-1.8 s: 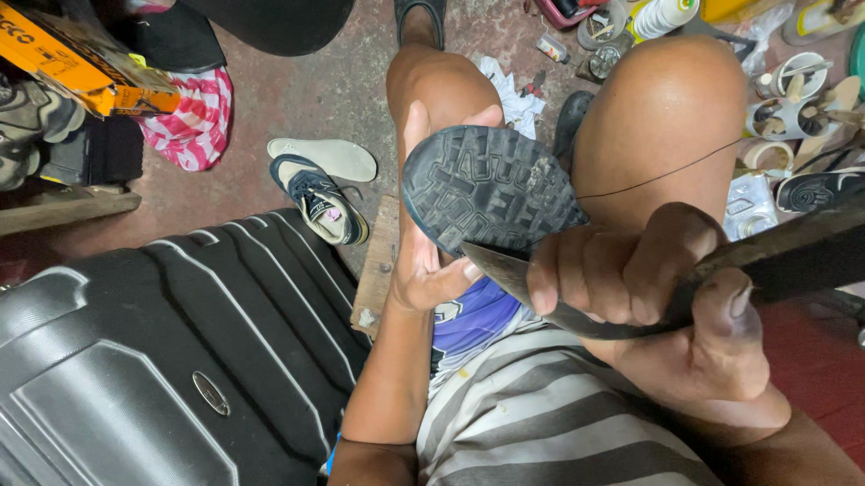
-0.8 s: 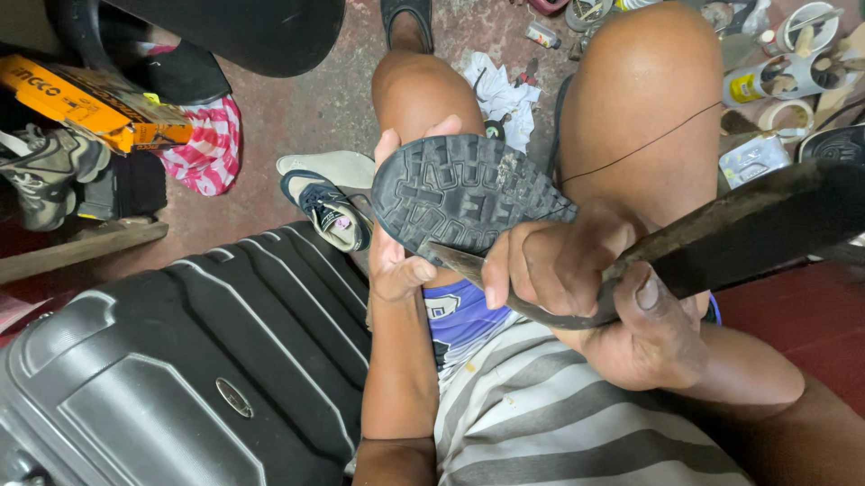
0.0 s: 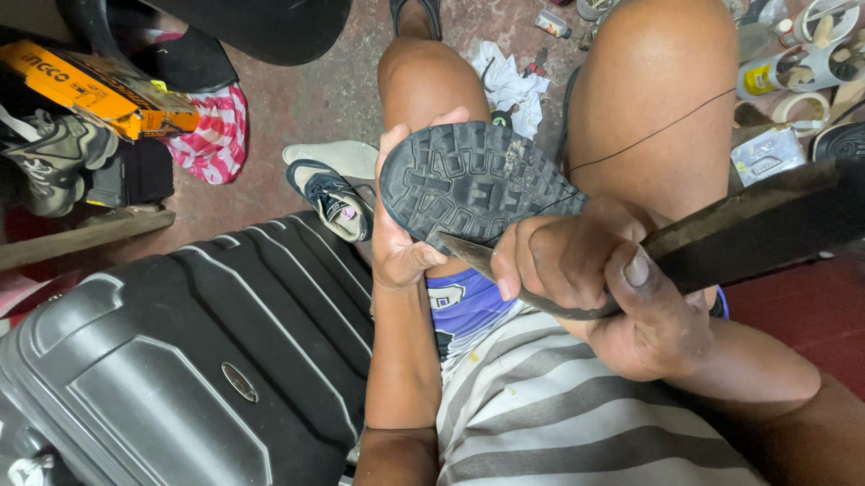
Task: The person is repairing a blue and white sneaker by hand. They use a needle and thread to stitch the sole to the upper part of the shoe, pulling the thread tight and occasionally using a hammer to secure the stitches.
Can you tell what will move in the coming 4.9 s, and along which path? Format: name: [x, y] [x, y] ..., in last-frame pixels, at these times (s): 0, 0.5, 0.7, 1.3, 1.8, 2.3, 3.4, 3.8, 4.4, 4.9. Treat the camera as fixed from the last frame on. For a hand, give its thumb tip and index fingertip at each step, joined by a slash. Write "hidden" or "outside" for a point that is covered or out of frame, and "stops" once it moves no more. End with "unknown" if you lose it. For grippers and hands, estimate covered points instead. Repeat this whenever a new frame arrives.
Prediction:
blue and white sneaker: [476, 186] [475, 186] [473, 188] [473, 186] [470, 189] [470, 187] [478, 193] [485, 208] [487, 214] [489, 216]
large curved knife: [649, 259] [650, 252] [648, 234] [647, 233] [650, 221] [638, 218] [677, 303] [509, 357] [481, 341] [487, 342]
left hand: [437, 259]/[400, 121] [436, 257]/[401, 123] [437, 259]/[402, 123] [436, 263]/[403, 122] [432, 269]/[406, 125] [437, 264]/[418, 121] [433, 269]/[407, 133] [443, 283]/[408, 149] [446, 293]/[406, 159] [447, 294]/[407, 162]
right hand: [634, 261]/[611, 299] [640, 244]/[607, 281] [641, 220]/[606, 267] [647, 223]/[608, 271] [649, 208]/[607, 260] [656, 184]/[607, 252] [726, 330]/[656, 358] outside/[517, 454] outside/[467, 460] outside/[472, 469]

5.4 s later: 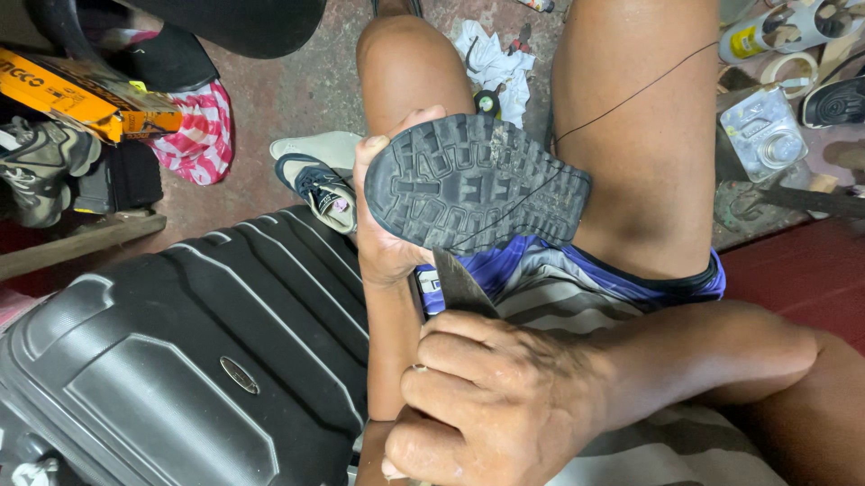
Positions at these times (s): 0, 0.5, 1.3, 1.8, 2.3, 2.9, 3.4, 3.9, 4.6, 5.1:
blue and white sneaker: [476, 185] [448, 181] [443, 181] [436, 187] [420, 185] [418, 179] [449, 186] [465, 155] [514, 148] [537, 149]
large curved knife: [466, 308] [635, 253] [620, 215] [588, 189] [508, 131] [529, 132] [571, 94] hidden hidden hidden
left hand: [437, 269]/[389, 137] [417, 260]/[369, 131] [422, 260]/[374, 134] [422, 268]/[378, 143] [413, 255]/[375, 130] [411, 253]/[372, 130] [409, 250]/[371, 125] [416, 210]/[376, 88] [384, 132]/[387, 42] unknown
right hand: [410, 474]/[429, 432] [605, 262]/[579, 302] [588, 220]/[558, 266] [538, 225]/[555, 268] [487, 76]/[509, 146] [494, 108]/[516, 192] outside/[643, 17] unknown

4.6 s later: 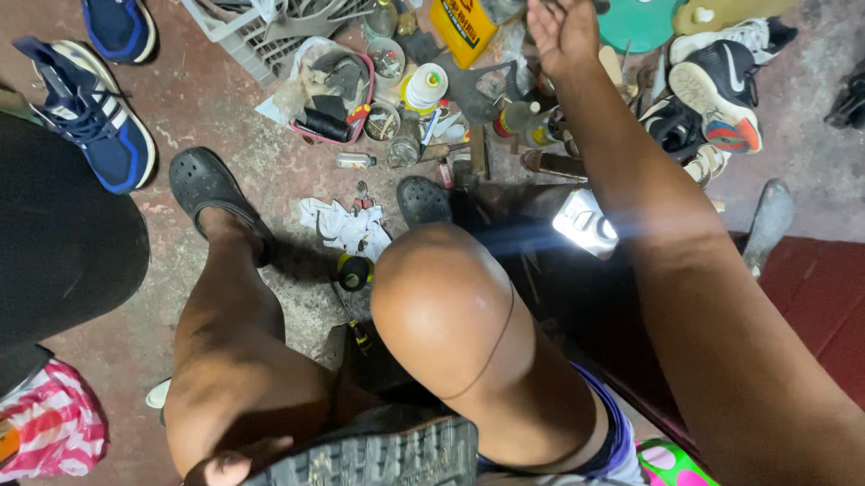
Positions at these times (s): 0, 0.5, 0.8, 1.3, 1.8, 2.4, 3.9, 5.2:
blue and white sneaker: [378, 456] [402, 439] [415, 429] [351, 452] outside outside outside outside

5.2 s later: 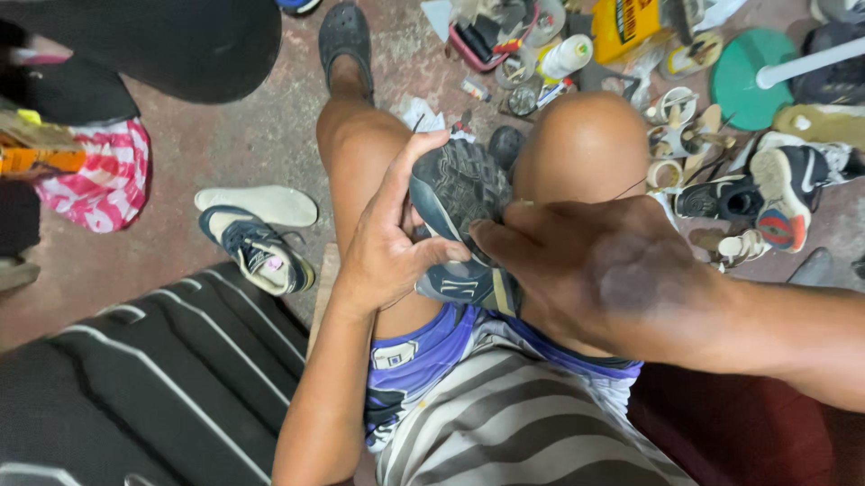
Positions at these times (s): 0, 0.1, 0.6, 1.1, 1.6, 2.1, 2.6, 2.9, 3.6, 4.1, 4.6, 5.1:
blue and white sneaker: [459, 223] [471, 222] [547, 280] [576, 244] [578, 235] [542, 273] [541, 273] [539, 272] [523, 283] [518, 281] [532, 277] [564, 254]
stitching awl: hidden hidden [620, 261] [639, 242] [652, 230] [692, 267] [684, 266] [684, 262] [662, 262] [666, 260] [693, 228] [693, 228]
black thread: [629, 189] [629, 189] [629, 189] [629, 189] [629, 189] [629, 189] [629, 189] [629, 189] [629, 189] [629, 189] [629, 189] [528, 224]
left hand: [470, 260]/[441, 135] [490, 262]/[453, 129] [585, 284]/[577, 148] [611, 240]/[614, 137] [604, 231]/[600, 128] [474, 311]/[471, 330] [443, 283]/[486, 274] [464, 271]/[505, 253] [486, 338]/[498, 325] [454, 310]/[495, 278] [445, 304]/[477, 295] [464, 349]/[424, 275]
right hand: [523, 278]/[480, 227] [548, 271]/[504, 232] [637, 291]/[602, 256] [662, 266]/[634, 241] [666, 259]/[649, 232] [666, 269]/[645, 253] [653, 269]/[635, 261] [659, 263]/[645, 257] [655, 267]/[644, 261] [652, 268]/[649, 260] [644, 335]/[652, 273] [577, 245]/[591, 238]

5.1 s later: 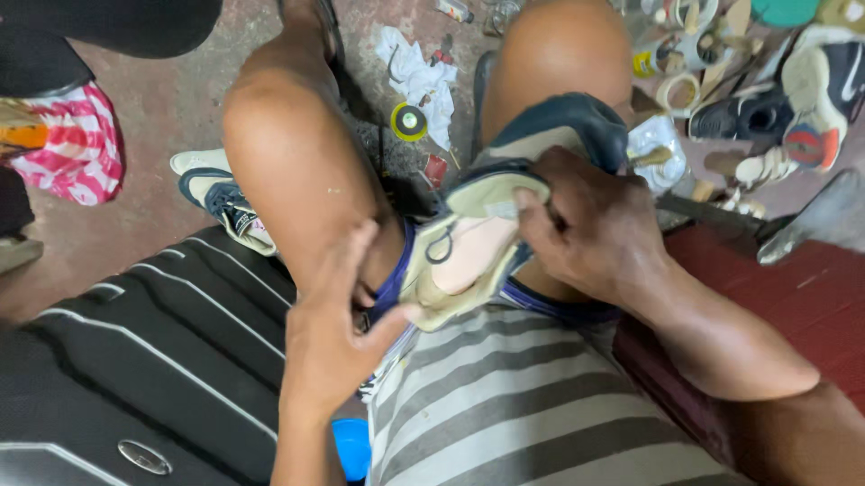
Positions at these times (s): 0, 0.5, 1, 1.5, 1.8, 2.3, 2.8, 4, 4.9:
blue and white sneaker: [507, 203] [490, 187] [502, 188] [504, 172] [489, 185] [455, 228] [452, 254] [463, 241] [436, 234]
stitching awl: [649, 158] [649, 158] [649, 158] [649, 158] [649, 158] [629, 177] [642, 183] [632, 185] [593, 181]
black thread: [443, 189] [298, 258] [319, 260] [316, 274] [312, 280] [303, 286] [329, 273] [330, 276] [321, 279]
left hand: [407, 309]/[363, 235] [268, 266]/[271, 255] [455, 257]/[457, 242] [455, 247]/[472, 253] [469, 232]/[476, 255] [454, 243]/[455, 240] [459, 259]/[461, 257] [468, 236]/[471, 234] [437, 222]/[442, 219]
right hand: [520, 192]/[536, 183] [540, 146]/[549, 161] [525, 181]/[536, 184] [510, 181]/[531, 185] [482, 227]/[495, 218] [593, 198]/[577, 185] [641, 199]/[612, 186] [635, 199]/[618, 185] [580, 200]/[589, 175]

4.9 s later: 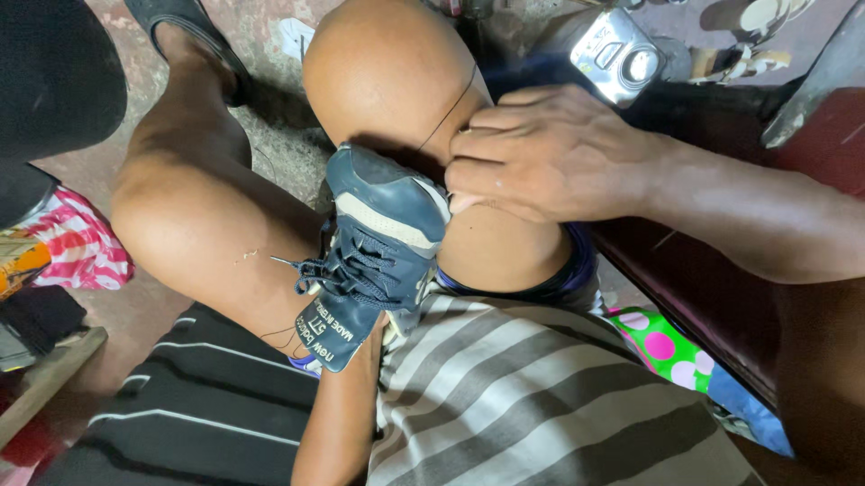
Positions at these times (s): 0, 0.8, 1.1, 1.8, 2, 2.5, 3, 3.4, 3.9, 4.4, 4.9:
blue and white sneaker: [378, 250] [369, 249] [373, 261] [359, 239] [361, 237] [358, 242] [355, 239] [358, 238] [367, 242] [381, 212] [381, 212]
stitching awl: [473, 186] [507, 127] [546, 114] [560, 136] [564, 141] [562, 145] [556, 138] [572, 122] [566, 137] [531, 209] [491, 196]
black thread: [281, 335] [440, 159] [470, 175] [484, 184] [496, 189] [497, 189] [490, 183] [489, 174] [503, 181] [476, 233] [372, 275]
left hand: [382, 230]/[388, 224] [379, 252]/[386, 244] [270, 338]/[281, 322] [483, 210]/[470, 195] [489, 206]/[474, 184] [491, 201]/[479, 176] [475, 208]/[466, 185] [467, 203]/[463, 181] [498, 188]/[486, 160] [455, 216]/[457, 206] [346, 301]/[321, 253]
right hand: [470, 207]/[471, 178] [469, 171]/[522, 116] [514, 159]/[578, 104] [517, 186]/[581, 131] [520, 194]/[578, 134] [518, 198]/[571, 140] [512, 189]/[569, 133] [525, 171]/[587, 110] [523, 189]/[577, 127] [504, 255]/[501, 208] [448, 229]/[450, 227]

